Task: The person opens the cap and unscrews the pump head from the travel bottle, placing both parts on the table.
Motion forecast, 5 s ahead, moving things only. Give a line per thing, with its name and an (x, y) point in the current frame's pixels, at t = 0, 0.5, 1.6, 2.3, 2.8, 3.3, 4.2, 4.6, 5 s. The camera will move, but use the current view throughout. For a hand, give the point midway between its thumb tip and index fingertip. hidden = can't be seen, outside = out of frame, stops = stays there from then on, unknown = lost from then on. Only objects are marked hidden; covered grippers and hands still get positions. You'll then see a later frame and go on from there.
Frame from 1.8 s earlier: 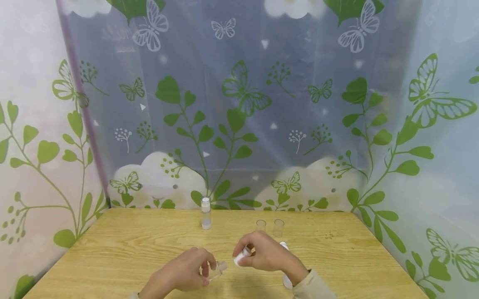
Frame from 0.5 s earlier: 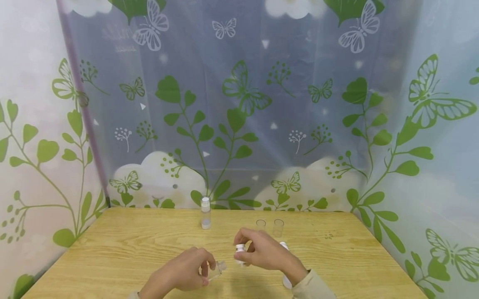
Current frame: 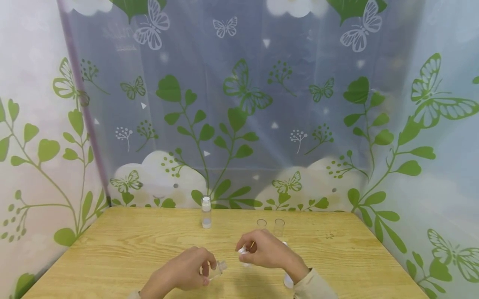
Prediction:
white pump head: (244, 253) (256, 249) (266, 245) (266, 249) stops
right hand: (238, 250) (247, 242) (258, 238) stops

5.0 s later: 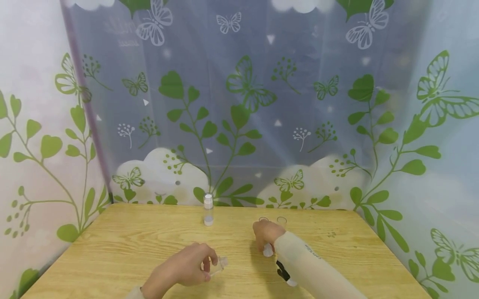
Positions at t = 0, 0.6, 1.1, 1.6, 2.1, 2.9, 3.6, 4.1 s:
clear bottle body: (214, 267) (215, 266) (215, 267) (214, 267) (214, 266) (214, 266) (220, 263) (244, 263)
left hand: (214, 267) (214, 268) (214, 268) (214, 268) (214, 268) (214, 267) (225, 266) (248, 262)
right hand: (260, 238) (261, 238) (261, 238) (261, 238) (261, 237) (261, 232) (276, 225) (292, 230)

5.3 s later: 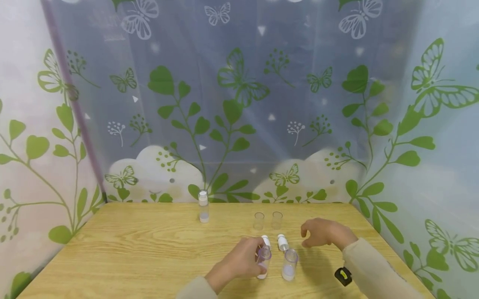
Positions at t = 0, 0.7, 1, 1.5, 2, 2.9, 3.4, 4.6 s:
clear travel bottle with white pump: (204, 210) (204, 210) (204, 210) (204, 210) (204, 210) (204, 210) (204, 210) (195, 229)
clear plastic cap: (203, 196) (203, 196) (203, 196) (203, 196) (203, 196) (203, 196) (203, 197) (202, 214)
left hand: (265, 259) (266, 259) (260, 258) (236, 240) (212, 219) (202, 209) (206, 212) (198, 232)
right hand: (299, 237) (286, 216) (285, 214) (280, 211) (271, 210) (254, 214) unknown

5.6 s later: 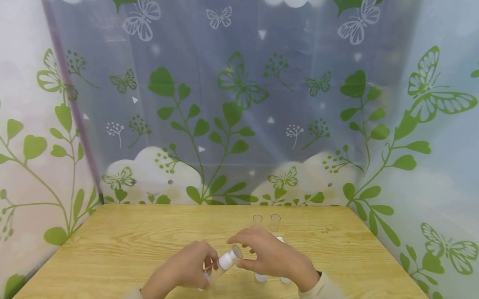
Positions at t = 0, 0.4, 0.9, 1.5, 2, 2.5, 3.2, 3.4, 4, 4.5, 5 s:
clear travel bottle with white pump: (216, 269) (221, 276) (224, 274) (227, 276) (228, 279) (227, 281) (217, 278) (212, 274) (208, 276) stops
clear plastic cap: (231, 256) (237, 264) (241, 262) (244, 263) (244, 266) (244, 268) (252, 261) (254, 261) (252, 269) stops
left hand: (213, 273) (220, 280) (228, 275) (231, 276) (230, 279) (228, 283) (214, 278) (211, 276) (208, 275) stops
right hand: (232, 248) (231, 263) (233, 262) (236, 263) (235, 267) (234, 268) (246, 259) (246, 263) (247, 270) stops

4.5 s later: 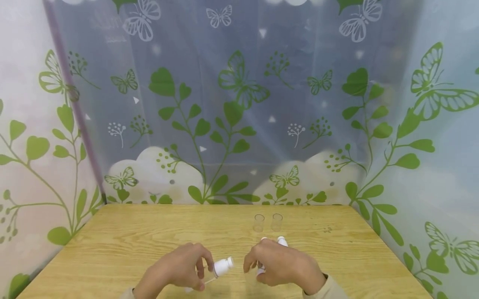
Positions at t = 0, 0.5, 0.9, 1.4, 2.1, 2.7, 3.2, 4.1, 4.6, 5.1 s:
clear plastic cap: (253, 272) (252, 271) (252, 261) (248, 246) (241, 232) (239, 223) (238, 217) (236, 219) (237, 223) (237, 224)
right hand: (250, 271) (248, 270) (250, 261) (247, 247) (242, 233) (240, 222) (238, 217) stops

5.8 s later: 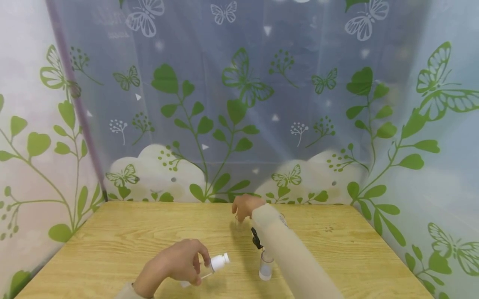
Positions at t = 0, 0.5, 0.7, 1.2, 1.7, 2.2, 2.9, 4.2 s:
clear travel bottle with white pump: (205, 271) (205, 271) (205, 270) (207, 271) (209, 273) (211, 275) (214, 276) (217, 277)
left hand: (205, 270) (205, 269) (206, 269) (206, 270) (208, 271) (210, 273) (213, 274) (216, 277)
right hand: (236, 214) (234, 213) (233, 217) (235, 225) (237, 241) (233, 254) (228, 260) (226, 269)

